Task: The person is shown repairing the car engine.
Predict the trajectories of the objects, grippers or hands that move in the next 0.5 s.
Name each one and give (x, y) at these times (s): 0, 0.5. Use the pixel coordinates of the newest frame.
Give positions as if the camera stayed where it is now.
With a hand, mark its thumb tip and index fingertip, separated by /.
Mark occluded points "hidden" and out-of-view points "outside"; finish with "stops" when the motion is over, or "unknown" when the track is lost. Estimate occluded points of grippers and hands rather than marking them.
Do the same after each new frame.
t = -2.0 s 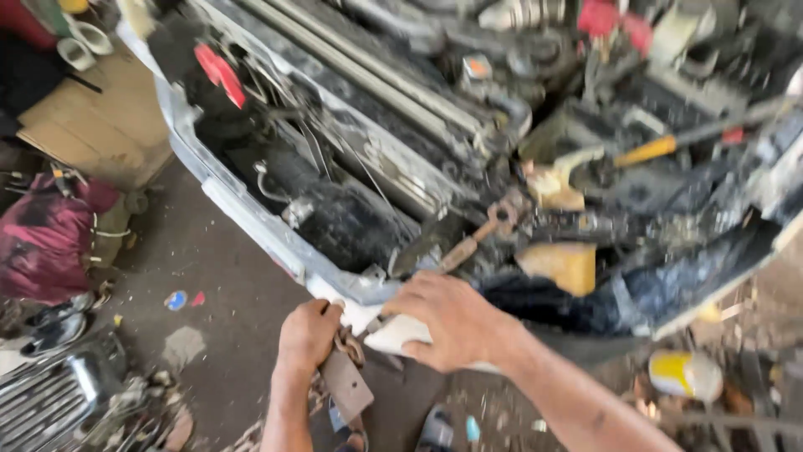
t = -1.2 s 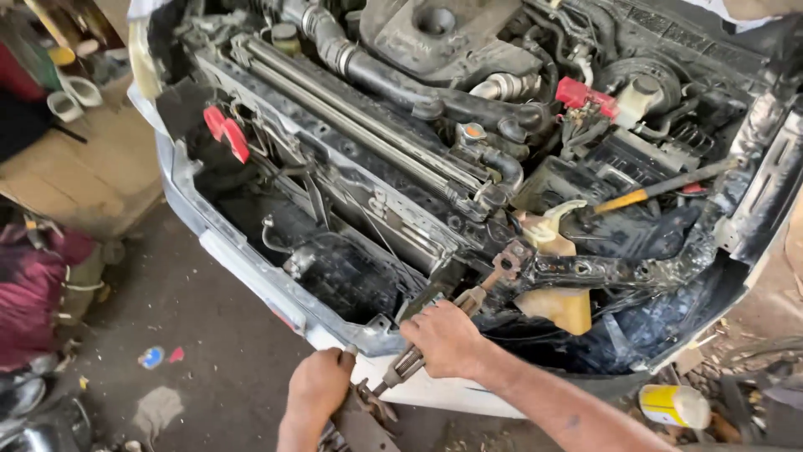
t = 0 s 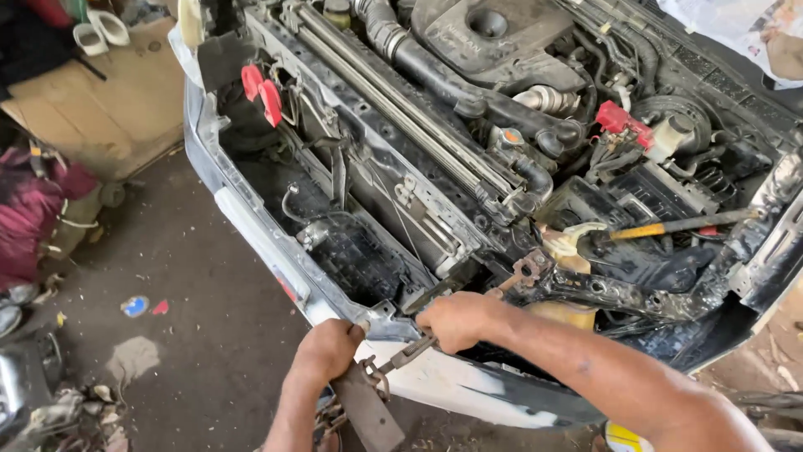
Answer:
left hand: (360, 330)/(351, 345) (341, 355)/(332, 364)
right hand: (445, 341)/(433, 335) (459, 357)/(437, 327)

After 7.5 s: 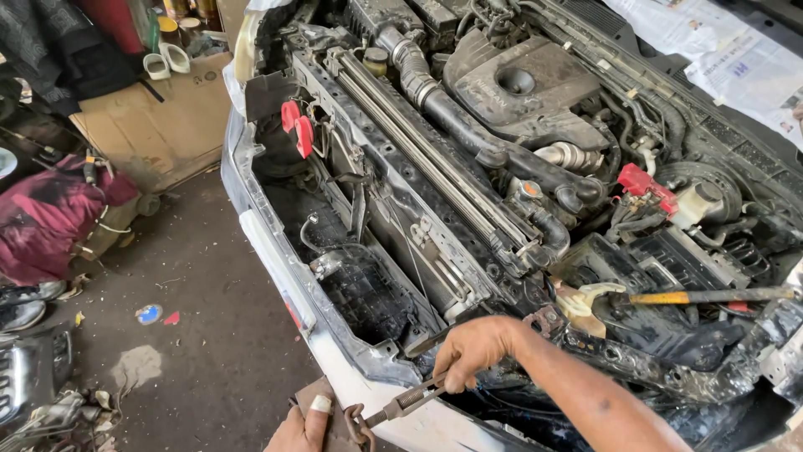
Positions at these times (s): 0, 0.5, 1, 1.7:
right hand: (452, 392)/(445, 386) (433, 392)/(441, 379) (440, 385)/(440, 377) (431, 401)/(421, 362)

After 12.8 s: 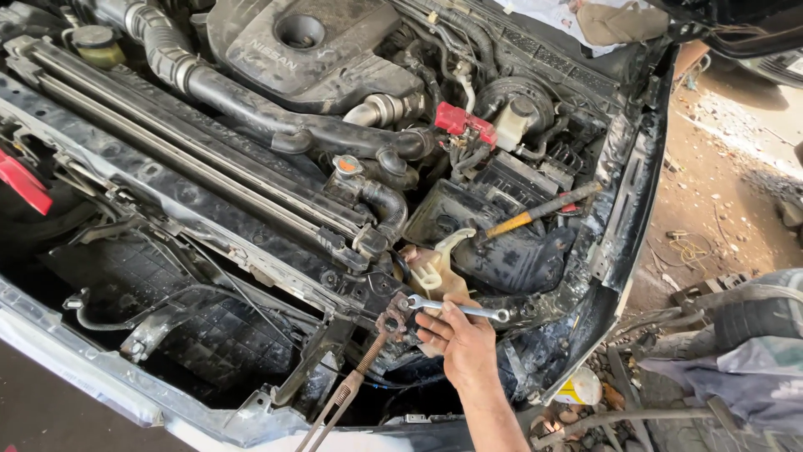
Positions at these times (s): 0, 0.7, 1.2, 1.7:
silver ring wrench: (458, 309) (444, 298) (374, 271) (407, 296)
right hand: (451, 305)/(449, 297) (441, 298)/(433, 295) (367, 282)/(378, 282) (405, 310)/(407, 294)

